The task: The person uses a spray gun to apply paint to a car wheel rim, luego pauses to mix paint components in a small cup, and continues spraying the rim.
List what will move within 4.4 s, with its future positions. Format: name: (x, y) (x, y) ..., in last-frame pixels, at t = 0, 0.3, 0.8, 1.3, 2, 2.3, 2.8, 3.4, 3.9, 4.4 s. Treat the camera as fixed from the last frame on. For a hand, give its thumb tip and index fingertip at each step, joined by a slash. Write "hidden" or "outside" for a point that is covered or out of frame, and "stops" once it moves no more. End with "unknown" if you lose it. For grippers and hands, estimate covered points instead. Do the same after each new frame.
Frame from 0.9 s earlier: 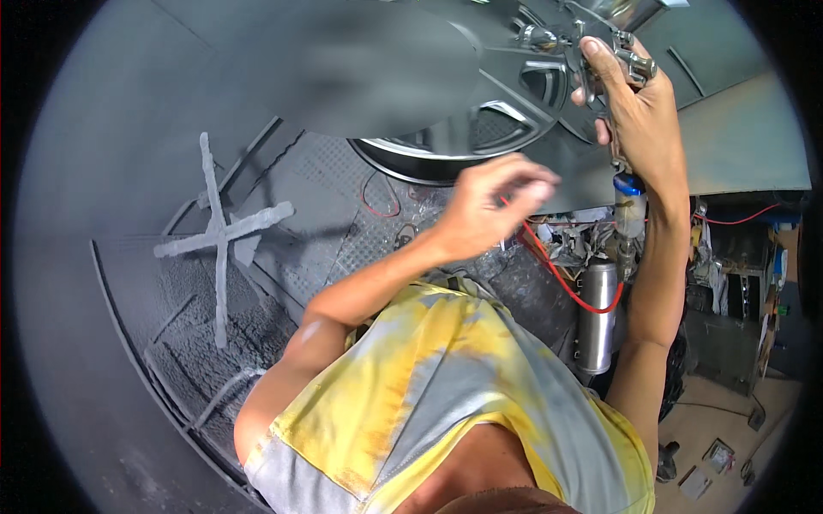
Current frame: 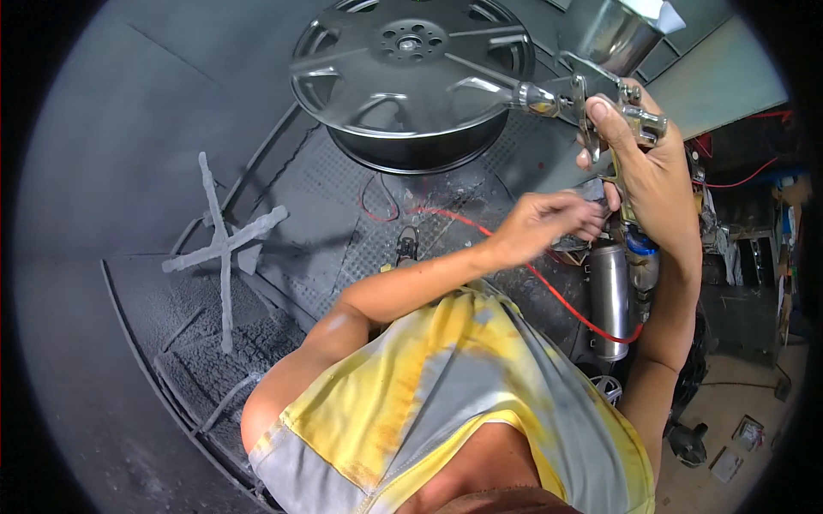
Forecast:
metal spray gun with paint cup: (598, 98) (609, 63) outside outside (581, 43) outside (476, 34) (584, 143) (610, 64) (586, 14)
silver car wheel rim: (411, 58) (411, 58) (410, 61) (408, 60) (402, 65) (395, 52) (402, 58) (411, 57) (410, 43) (401, 35)
left hand: (583, 212)/(598, 213) (432, 178)/(452, 185) (303, 138)/(323, 135) (317, 131)/(333, 134) (302, 139)/(321, 137) (375, 171)/(398, 172) (362, 180)/(389, 175) (367, 185)/(394, 178) (372, 167)/(391, 164) (366, 169)/(382, 166)
right hand: (595, 100)/(589, 113) (598, 62)/(600, 71) outside outside (568, 43)/(574, 53) outside (458, 39)/(460, 44) (573, 156)/(580, 149) (598, 67)/(602, 75) (574, 13)/(580, 22)

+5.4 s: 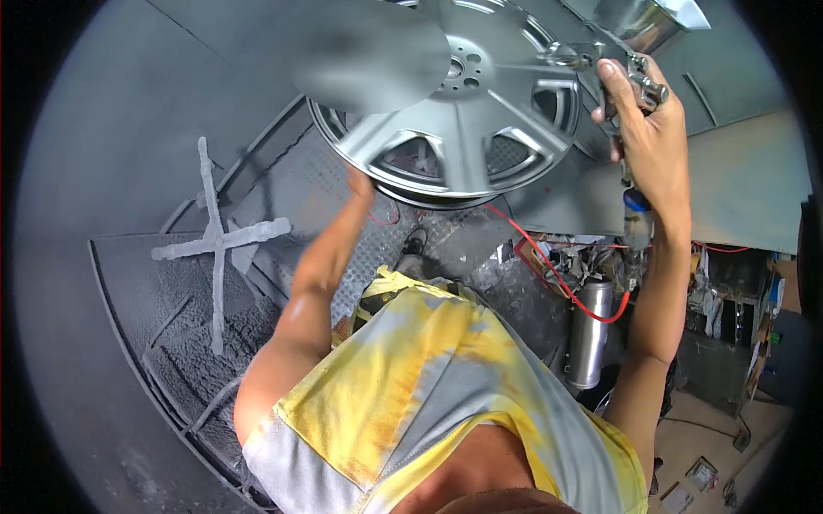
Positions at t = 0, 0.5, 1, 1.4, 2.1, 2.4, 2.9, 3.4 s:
metal spray gun with paint cup: (620, 67) (648, 151) (628, 67) (632, 224) (668, 76) (608, 67) (622, 64) (636, 152)
silver car wheel rim: (446, 81) (467, 93) (453, 128) (479, 143) (475, 90) (478, 69) (461, 73) (468, 52)
left hand: (346, 158)/(360, 154) (337, 151)/(361, 151) (332, 161)/(352, 160) (339, 211)/(359, 209) (364, 176)/(391, 172) (362, 174)/(386, 172) (327, 132)/(343, 135) (363, 176)/(380, 178)
right hand: (605, 67)/(600, 74) (639, 153)/(637, 158) (608, 67)/(601, 68) (626, 235)/(621, 238) (656, 71)/(655, 81) (604, 60)/(596, 70) (616, 62)/(608, 69) (630, 168)/(630, 163)

